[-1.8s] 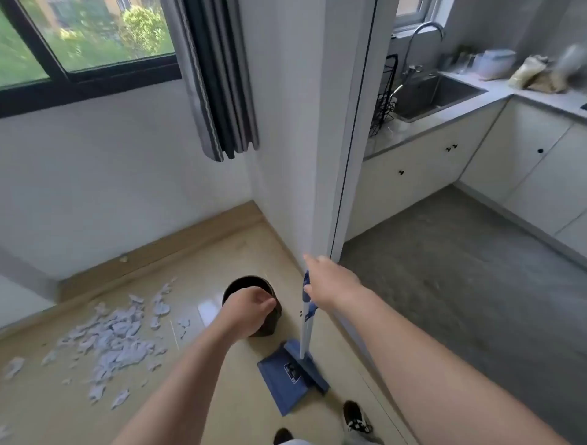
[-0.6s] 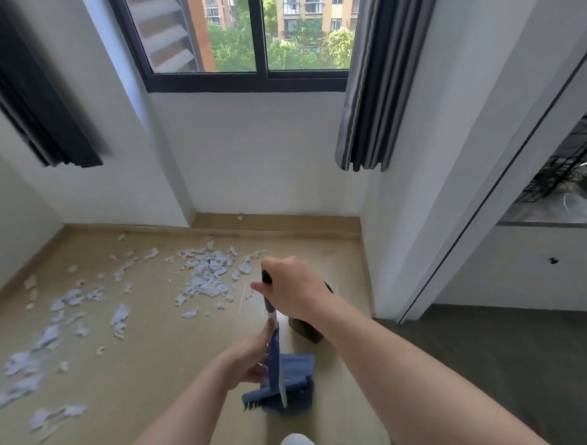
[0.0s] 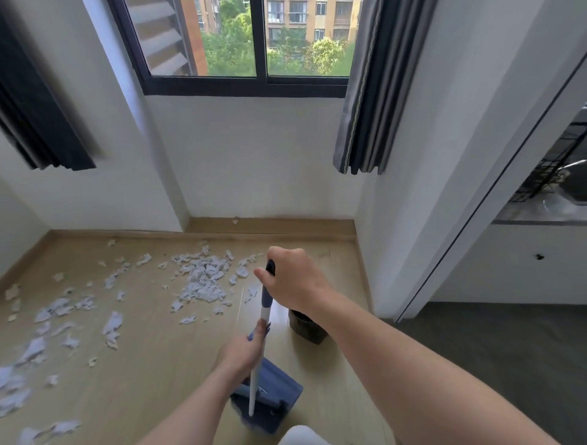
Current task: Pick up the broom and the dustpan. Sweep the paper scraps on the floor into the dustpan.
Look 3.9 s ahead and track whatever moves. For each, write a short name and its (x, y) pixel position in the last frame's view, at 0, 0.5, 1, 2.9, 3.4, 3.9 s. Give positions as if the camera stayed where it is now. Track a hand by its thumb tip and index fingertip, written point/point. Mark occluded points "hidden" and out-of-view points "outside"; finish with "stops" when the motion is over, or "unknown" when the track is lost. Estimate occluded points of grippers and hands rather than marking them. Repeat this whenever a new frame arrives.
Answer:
blue broom with white handle: (263, 330) (225, 336) (196, 302) hidden (229, 172) (228, 159)
blue long-handled dustpan: (269, 393) (227, 404) (166, 398) (185, 191) (194, 193) (196, 194)
left hand: (263, 314)/(260, 352) (206, 327)/(195, 369) (165, 305)/(158, 336) (181, 162)/(174, 176) (183, 162)/(177, 176) (187, 163)/(180, 175)
right hand: (260, 263)/(276, 272) (237, 253)/(246, 261) (229, 302)/(228, 304) unknown

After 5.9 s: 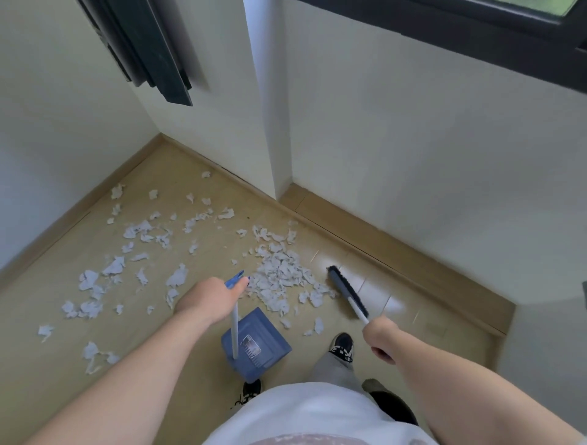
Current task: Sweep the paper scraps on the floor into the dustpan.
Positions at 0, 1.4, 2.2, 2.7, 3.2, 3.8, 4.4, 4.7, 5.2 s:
blue broom with white handle: (355, 306) (257, 388) (184, 397) (170, 404) (190, 418) outside outside (123, 441) outside
blue long-handled dustpan: (254, 344) (145, 431) (52, 444) (62, 438) (75, 439) (115, 406) (103, 400) (84, 399) (77, 398)
pile of white paper scraps: (280, 283) (234, 366) (193, 395) (193, 395) (193, 395) (193, 395) (177, 390) (145, 390) (147, 379)
left hand: (243, 277)/(219, 304) (119, 379)/(100, 409) (47, 400)/(27, 433) (40, 419)/outside (55, 404)/(21, 433) (70, 386)/(55, 395) (89, 357)/(59, 372) (77, 372)/(63, 381) (72, 365)/(69, 367)
right hand: (373, 333)/(372, 331) (281, 443)/(286, 441) outside outside outside outside outside outside outside

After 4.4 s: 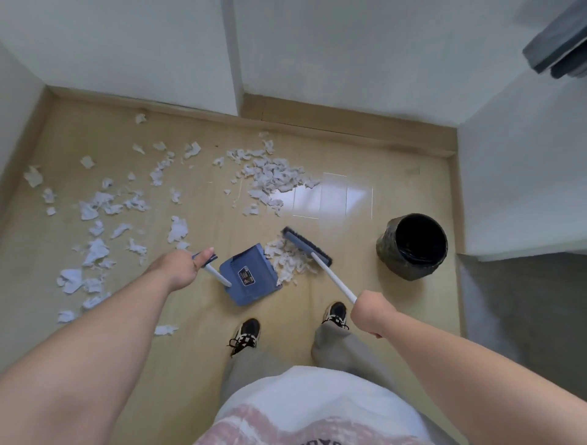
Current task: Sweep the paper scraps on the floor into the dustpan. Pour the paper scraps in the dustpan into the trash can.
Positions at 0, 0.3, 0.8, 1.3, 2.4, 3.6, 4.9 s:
blue broom with white handle: (327, 270) (291, 287) (298, 289) (283, 318) (289, 309) (426, 332) outside
blue long-handled dustpan: (248, 275) (230, 283) (222, 286) (219, 278) (241, 290) (348, 244) (533, 283)
pile of white paper scraps: (288, 259) (259, 276) (245, 278) (243, 275) (256, 280) (351, 225) (515, 269)
left hand: (212, 248)/(188, 276) (212, 261)/(192, 288) (204, 257)/(188, 276) (189, 240)/(199, 234) (195, 285)/(176, 298) (289, 230)/(272, 248) (497, 245)/(466, 252)
right hand: (366, 307)/(365, 309) (327, 332)/(329, 333) (339, 344)/(339, 349) (299, 367)/(288, 367) (306, 356)/(305, 361) (427, 405)/(422, 423) (549, 437)/(546, 437)

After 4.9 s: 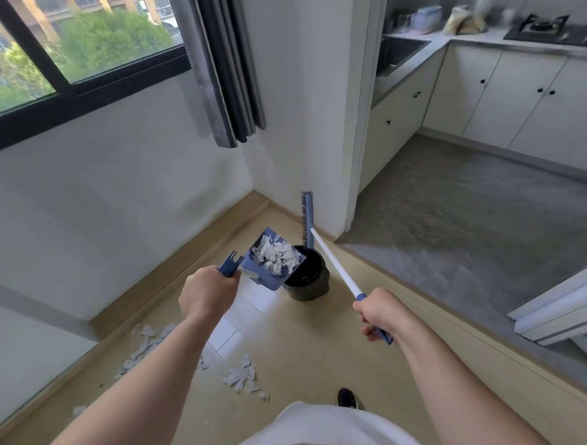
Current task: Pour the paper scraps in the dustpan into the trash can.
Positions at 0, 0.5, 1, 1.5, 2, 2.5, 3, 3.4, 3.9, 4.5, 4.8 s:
blue broom with white handle: (329, 254) (344, 254) (360, 241) (362, 241) (364, 239) (367, 240) (362, 241) stops
blue long-handled dustpan: (271, 261) (283, 253) (299, 248) (305, 243) (309, 239) (309, 237) (308, 239) (302, 237) (302, 234) (304, 233) (307, 230)
pile of white paper scraps: (277, 255) (292, 251) (309, 248) (316, 247) (323, 246) (322, 245) (321, 247) (317, 250) (305, 276) stops
left hand: (234, 267)/(228, 286) (257, 259)/(244, 275) (280, 259)/(264, 267) (284, 258)/(269, 264) (294, 254)/(278, 258) (293, 253)/(278, 254) (289, 253)/(278, 254) (286, 250)/(274, 251) (284, 248)/(274, 248) (284, 248)/(278, 246) (285, 244)/(280, 244)
right hand: (364, 311)/(362, 314) (371, 298)/(370, 305) (392, 286)/(390, 294) (390, 283)/(392, 287) (397, 282)/(393, 289) (399, 283)/(398, 290) (397, 285)/(396, 293) (394, 286)/(395, 294) (390, 282)/(391, 292) stops

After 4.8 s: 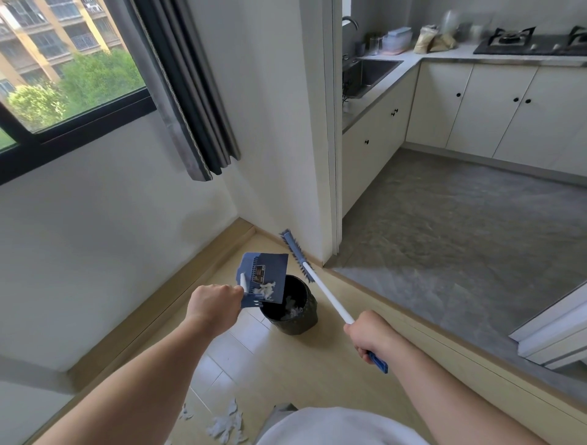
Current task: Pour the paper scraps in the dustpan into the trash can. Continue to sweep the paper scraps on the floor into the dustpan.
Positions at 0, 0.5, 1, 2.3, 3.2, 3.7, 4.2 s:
blue broom with white handle: (319, 284) (320, 283) (322, 282) (189, 336) outside outside outside
blue long-handled dustpan: (262, 277) (260, 273) (261, 275) (127, 402) outside outside outside
left hand: (237, 296)/(233, 295) (237, 291)/(232, 289) (236, 294)/(231, 293) (64, 421)/outside outside outside unknown
right hand: (353, 330)/(355, 341) (349, 323)/(355, 338) (355, 325)/(355, 332) (239, 400)/(237, 398) outside outside outside

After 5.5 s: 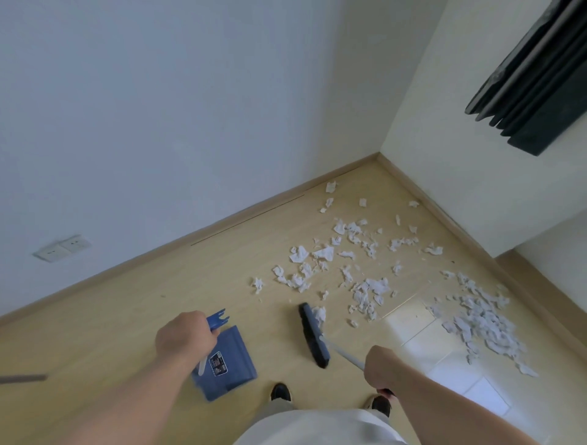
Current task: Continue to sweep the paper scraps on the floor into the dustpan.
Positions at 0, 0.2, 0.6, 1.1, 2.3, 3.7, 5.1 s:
blue broom with white handle: (334, 348) (347, 328) (293, 293) (291, 265) (369, 248) (443, 261) (415, 300)
blue long-handled dustpan: (223, 363) (230, 348) (227, 322) (234, 292) (309, 241) (385, 247) (361, 256)
pile of white paper scraps: (369, 295) (362, 297) (363, 288) (363, 288) (376, 282) (384, 291) (359, 294)
left hand: (214, 324)/(204, 332) (217, 317)/(206, 327) (221, 303)/(208, 313) (222, 276)/(213, 286) (299, 227)/(288, 231) (362, 239)/(349, 243) (349, 239)/(338, 237)
right hand: (375, 379)/(379, 379) (374, 361)/(377, 364) (336, 318)/(339, 325) (329, 290)/(330, 294) (394, 289)/(395, 288) (468, 294)/(464, 294) (422, 339)/(420, 344)

